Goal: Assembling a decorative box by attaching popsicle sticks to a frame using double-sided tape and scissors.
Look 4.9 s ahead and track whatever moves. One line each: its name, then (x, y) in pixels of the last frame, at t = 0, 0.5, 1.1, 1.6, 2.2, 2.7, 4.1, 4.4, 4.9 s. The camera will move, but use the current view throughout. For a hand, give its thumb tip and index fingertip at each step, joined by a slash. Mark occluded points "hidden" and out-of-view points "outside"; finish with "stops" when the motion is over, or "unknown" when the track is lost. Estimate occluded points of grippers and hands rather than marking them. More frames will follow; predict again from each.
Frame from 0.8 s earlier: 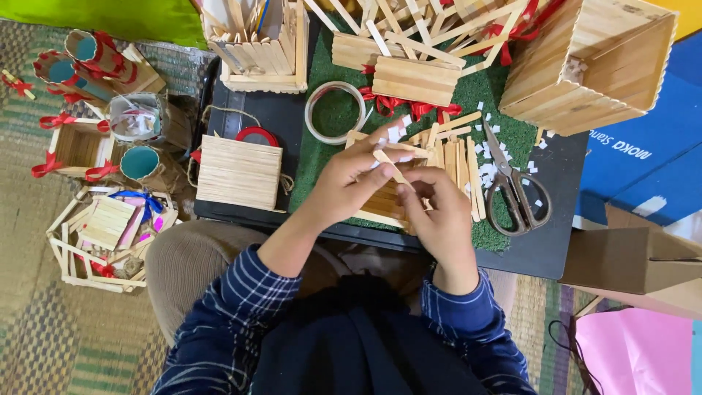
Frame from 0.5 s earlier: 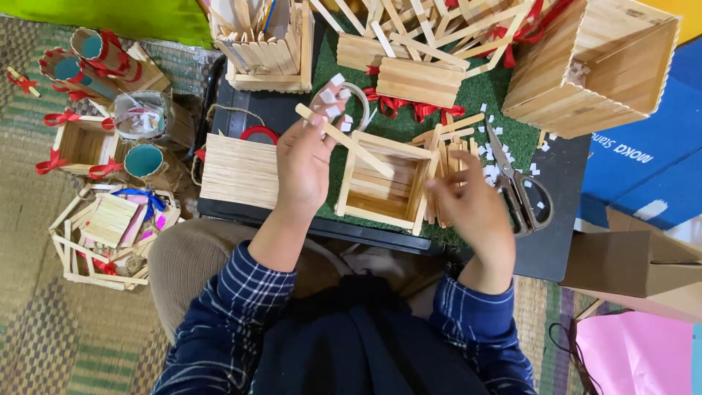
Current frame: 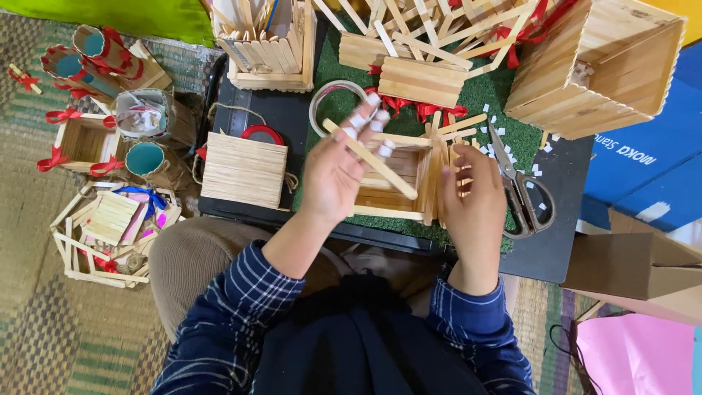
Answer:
wooden popsicle stick: (370, 158) (395, 210) (403, 218) (381, 175) (362, 190) (373, 204) (361, 183) (364, 184) (375, 201)
left hand: (347, 128)/(369, 118) (382, 190)/(408, 174) (400, 214)/(427, 203) (362, 168)/(363, 121) (387, 184)/(324, 109) (400, 199)/(350, 129) (373, 172)/(333, 120) (378, 172)/(338, 120) (394, 188)/(357, 125)
right hand: (449, 168)/(458, 148) (432, 190)/(424, 192) (440, 190)/(435, 197) (434, 188)/(460, 164) (435, 197)/(432, 197) (424, 196)/(424, 198) (396, 185)/(394, 180) (400, 186)/(400, 182) (411, 178)/(409, 168)

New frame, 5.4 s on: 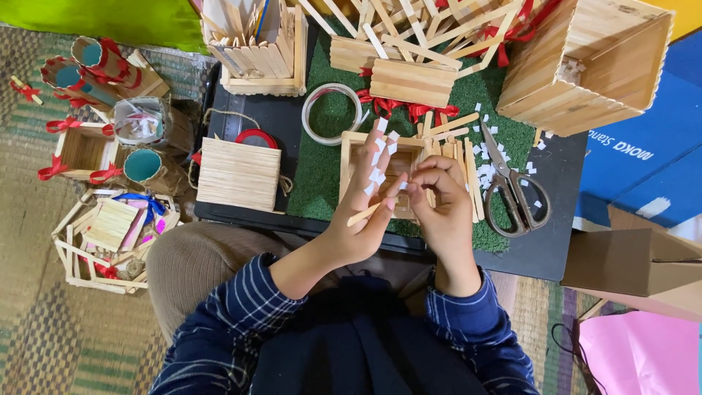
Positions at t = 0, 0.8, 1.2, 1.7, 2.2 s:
wooden popsicle stick: (373, 208) (409, 196) (426, 190) (366, 189) (365, 200)
left hand: (396, 195)/(372, 136) (415, 231)/(440, 186) (400, 210)/(366, 119) (381, 187)/(324, 127) (382, 199)/(328, 150)
right hand: (411, 182)/(408, 183) (393, 261)/(393, 290) (497, 205)/(551, 205) (426, 184)/(457, 168) (421, 196)/(422, 192)

